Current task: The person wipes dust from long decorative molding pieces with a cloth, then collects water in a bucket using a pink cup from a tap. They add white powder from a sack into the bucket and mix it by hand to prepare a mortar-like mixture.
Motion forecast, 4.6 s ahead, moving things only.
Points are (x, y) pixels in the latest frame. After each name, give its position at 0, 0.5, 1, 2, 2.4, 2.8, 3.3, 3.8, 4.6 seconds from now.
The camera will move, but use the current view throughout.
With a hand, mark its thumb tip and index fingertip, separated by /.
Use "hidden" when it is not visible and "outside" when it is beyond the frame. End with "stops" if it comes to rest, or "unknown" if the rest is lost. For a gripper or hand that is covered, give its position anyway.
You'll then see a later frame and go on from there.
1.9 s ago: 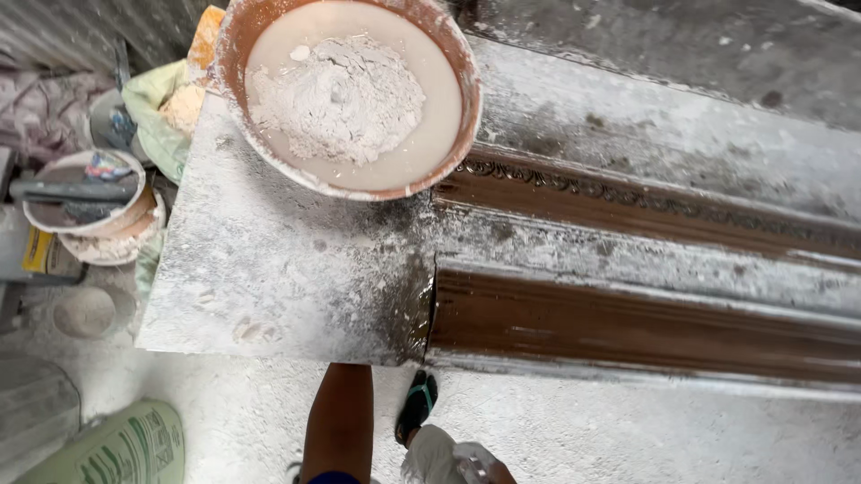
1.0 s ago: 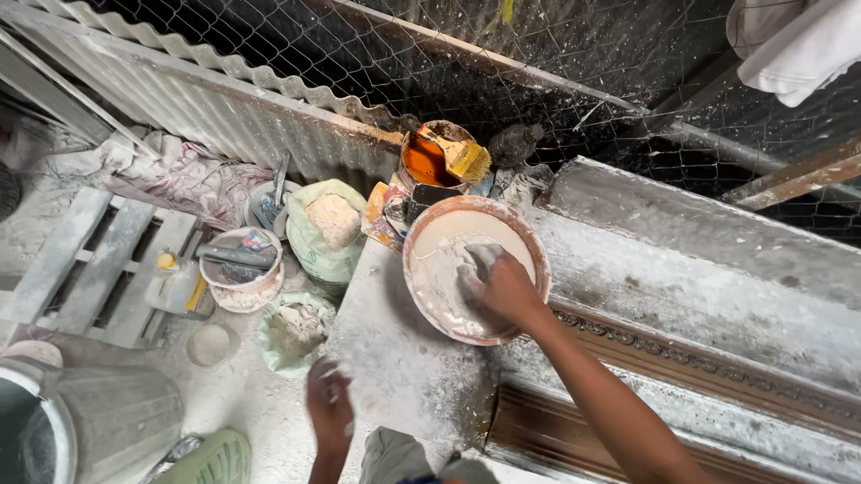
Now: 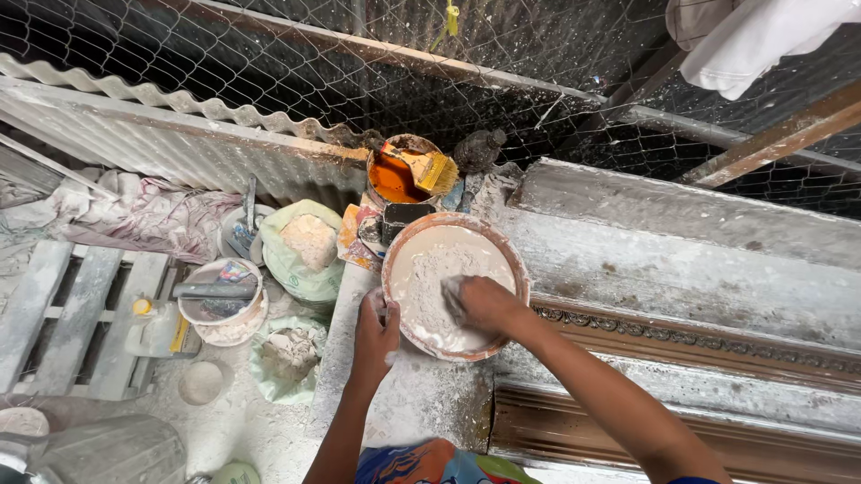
orange plastic mixing bucket: (456, 286) (455, 287) (448, 291) (399, 329) (393, 317) stops
light green plaster sack: (235, 475) (235, 475) (235, 475) (235, 475) (235, 475) (235, 475) (235, 475) (235, 475) outside
left hand: (394, 304)/(383, 290) (423, 331)/(411, 333) (414, 345)/(400, 353) (379, 409)/(369, 411) (360, 408)/(360, 403) outside outside outside outside
right hand: (455, 302)/(449, 280) (490, 238)/(485, 228) (487, 241)/(491, 244) (411, 258)/(415, 253) (401, 265)/(394, 251) (349, 426)/(335, 422) outside outside outside

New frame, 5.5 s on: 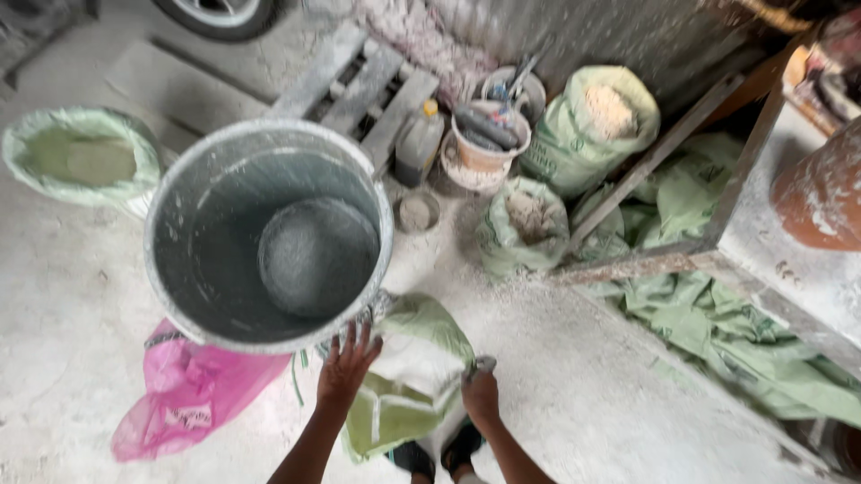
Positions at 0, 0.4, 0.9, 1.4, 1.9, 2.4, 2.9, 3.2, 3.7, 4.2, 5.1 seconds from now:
light green plaster sack: (408, 376) (412, 370) (425, 357) (426, 379) (405, 372) (392, 351) (388, 343) (384, 336) (398, 325) (392, 343) (396, 327)
left hand: (363, 353)/(388, 321) (380, 346)/(393, 326) (410, 327)/(415, 304) (408, 298)/(411, 292) (425, 377)/(421, 344) (381, 422)/(357, 411) (331, 411)/(323, 408) (325, 365)/(328, 354) (374, 341)/(363, 346) (325, 377)/(321, 387) (373, 342)/(369, 347)
right hand: (457, 363)/(475, 353) (425, 398)/(439, 351) (470, 341)/(469, 326) (474, 336)/(473, 341) (434, 340)/(439, 329) (435, 302)/(429, 295) (428, 276)/(432, 265) (394, 265)/(403, 266) (433, 298)/(433, 293) (453, 296)/(448, 287) (421, 303)/(419, 296)

